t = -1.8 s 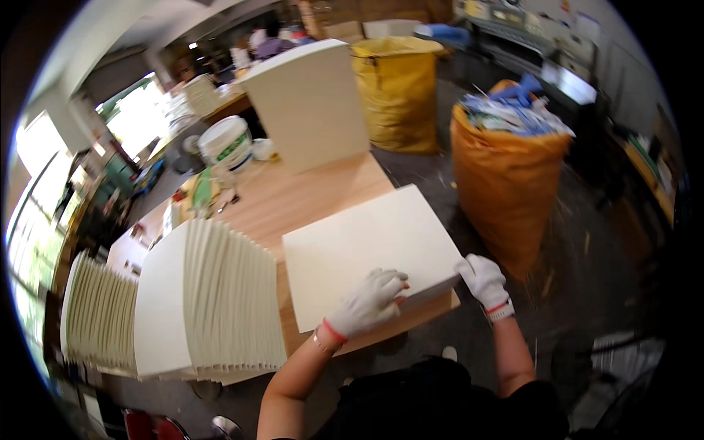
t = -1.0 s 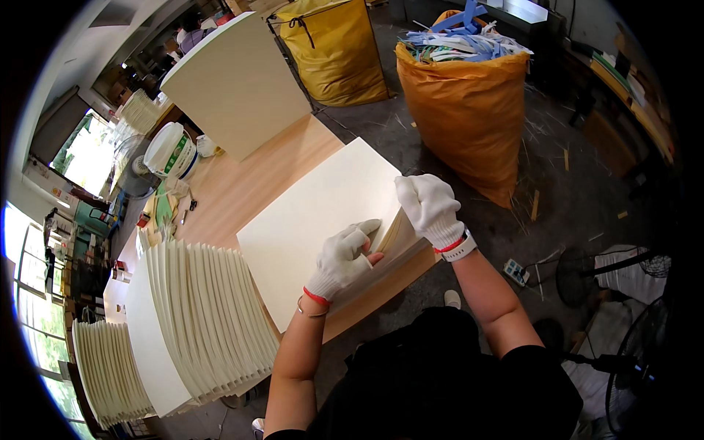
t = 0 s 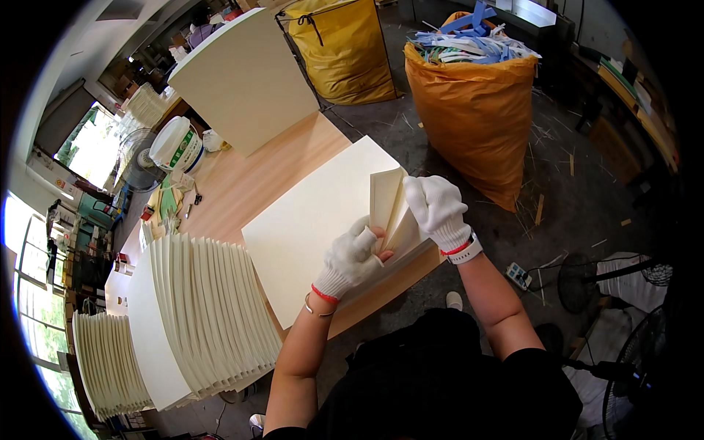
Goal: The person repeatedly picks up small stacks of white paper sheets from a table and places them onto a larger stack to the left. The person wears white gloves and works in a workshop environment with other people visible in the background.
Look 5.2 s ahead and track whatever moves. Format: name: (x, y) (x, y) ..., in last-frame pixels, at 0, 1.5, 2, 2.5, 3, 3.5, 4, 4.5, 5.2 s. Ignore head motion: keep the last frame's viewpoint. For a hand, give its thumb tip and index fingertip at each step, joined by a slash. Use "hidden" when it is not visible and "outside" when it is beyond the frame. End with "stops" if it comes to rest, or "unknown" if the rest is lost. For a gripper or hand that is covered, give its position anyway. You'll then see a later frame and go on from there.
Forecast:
right hand: (409, 197)/(404, 178) (412, 195)/(407, 184) (404, 191)/(403, 187) (407, 196)/(399, 179) (405, 193)/(400, 185) stops

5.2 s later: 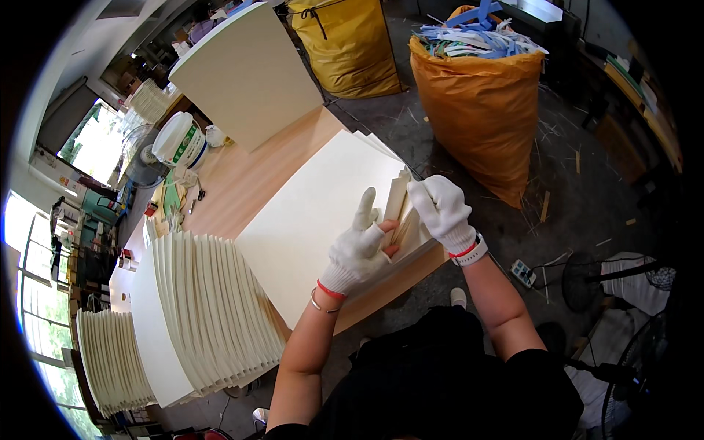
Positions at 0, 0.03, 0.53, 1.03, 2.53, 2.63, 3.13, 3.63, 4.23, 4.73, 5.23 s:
small stack of white paper sheets: (317, 220) (316, 220) (317, 219) (316, 218) (318, 219) (318, 219) (317, 218) (318, 218) (325, 218) (329, 208) (244, 290)
left hand: (391, 246)/(394, 223) (389, 246)/(394, 223) (395, 251)/(394, 226) (389, 240)/(394, 225) (389, 245)/(399, 221) (392, 250)/(399, 222) (386, 239)/(403, 218) (394, 252)/(398, 225) (400, 250)/(386, 200) (276, 281)/(269, 265) (244, 370)/(246, 357)
right hand: (413, 197)/(407, 186) (413, 199)/(406, 187) (415, 196)/(409, 183) (413, 199)/(409, 196) (411, 190)/(421, 199) (411, 189)/(423, 200) (411, 192)/(418, 197) (413, 194)/(422, 200) (396, 158)/(390, 176) (423, 171)/(409, 157) (410, 150)/(408, 170)

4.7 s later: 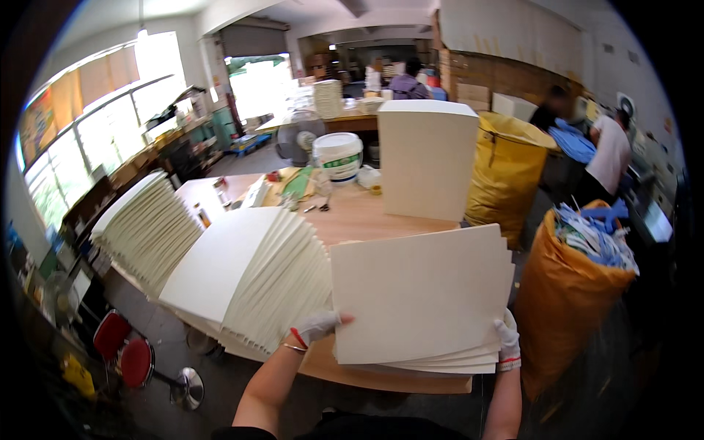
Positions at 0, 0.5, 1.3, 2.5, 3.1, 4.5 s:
small stack of white paper sheets: (420, 299) (335, 301) (215, 258) (272, 269) stops
small stack of white paper sheets: hidden (459, 334) (459, 334) (419, 311) (415, 309) (413, 308)
left hand: (351, 313)/(351, 300) (280, 342)/(289, 337) (182, 290)/(185, 287) (434, 351)/(434, 347) (433, 350)/(445, 336) (434, 357)/(443, 341)
right hand: (494, 319)/(492, 304) (497, 299)/(486, 312) (493, 302)/(483, 310) (470, 329)/(473, 321) (478, 332)/(482, 319) (477, 330)/(485, 317)

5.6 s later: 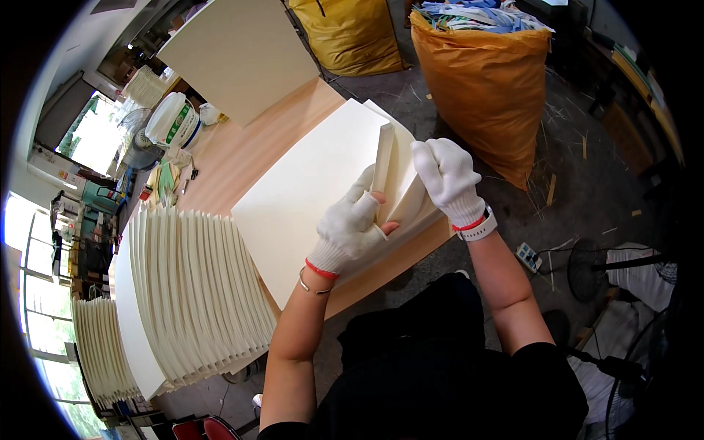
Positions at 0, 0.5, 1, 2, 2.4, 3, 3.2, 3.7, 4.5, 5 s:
left hand: (387, 219)/(379, 203) (383, 220)/(394, 192) (383, 220)/(397, 193) (392, 224)/(390, 199) (381, 216)/(392, 198) (386, 216)/(394, 187) (383, 218)/(400, 190) stops

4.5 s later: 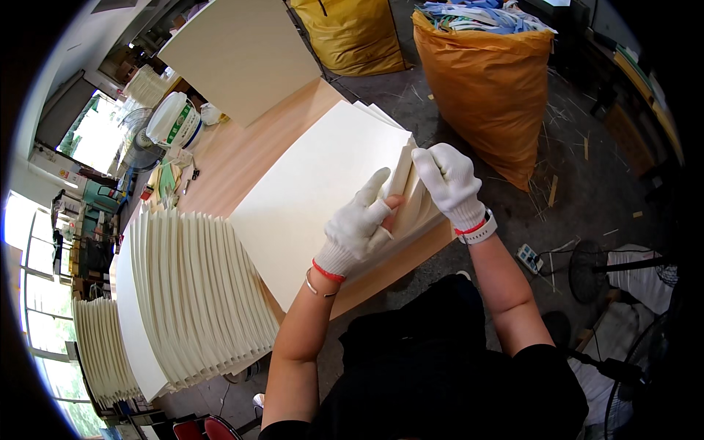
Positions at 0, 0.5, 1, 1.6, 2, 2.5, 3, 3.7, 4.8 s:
small stack of white paper sheets: (315, 195) (314, 195) (312, 194) (314, 193) (312, 193) (312, 194) (313, 193) (318, 192) (329, 175)
left hand: (389, 223)/(398, 198) (390, 221)/(401, 199) (396, 227)/(392, 201) (395, 225)/(401, 200) (387, 218)/(401, 193) (398, 227)/(401, 201) (386, 216)/(403, 197) (396, 223)/(397, 176) (259, 243)/(228, 234)
right hand: (418, 170)/(411, 152) (417, 170)/(412, 162) (421, 170)/(413, 158) (419, 167)/(412, 161) (413, 169)/(416, 170) (416, 166)/(415, 166) (417, 169)/(410, 166) (448, 155)/(443, 151) (430, 144)/(414, 129)

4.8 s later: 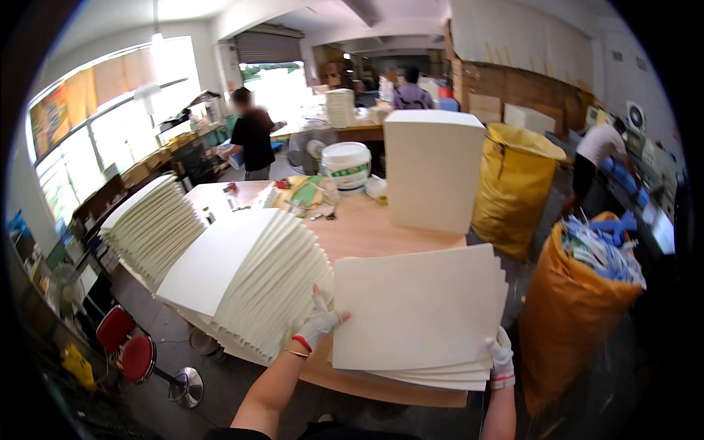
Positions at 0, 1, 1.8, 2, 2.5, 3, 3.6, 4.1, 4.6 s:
small stack of white paper sheets: (418, 311) (201, 240) (213, 258) stops
left hand: (348, 312)/(333, 289) (170, 285)/(174, 277) (179, 342)/(177, 333) (237, 409)/(230, 402) outside outside (298, 413)/(298, 408) (404, 377)/(409, 373) (428, 368)/(425, 364)
right hand: (487, 339)/(486, 323) (484, 318)/(477, 330) (467, 305)/(467, 314) (475, 319)/(474, 328) (485, 321)/(481, 331) (473, 324)/(472, 331) (503, 354)/(496, 344) (472, 377)/(477, 375) (461, 351)/(467, 344)

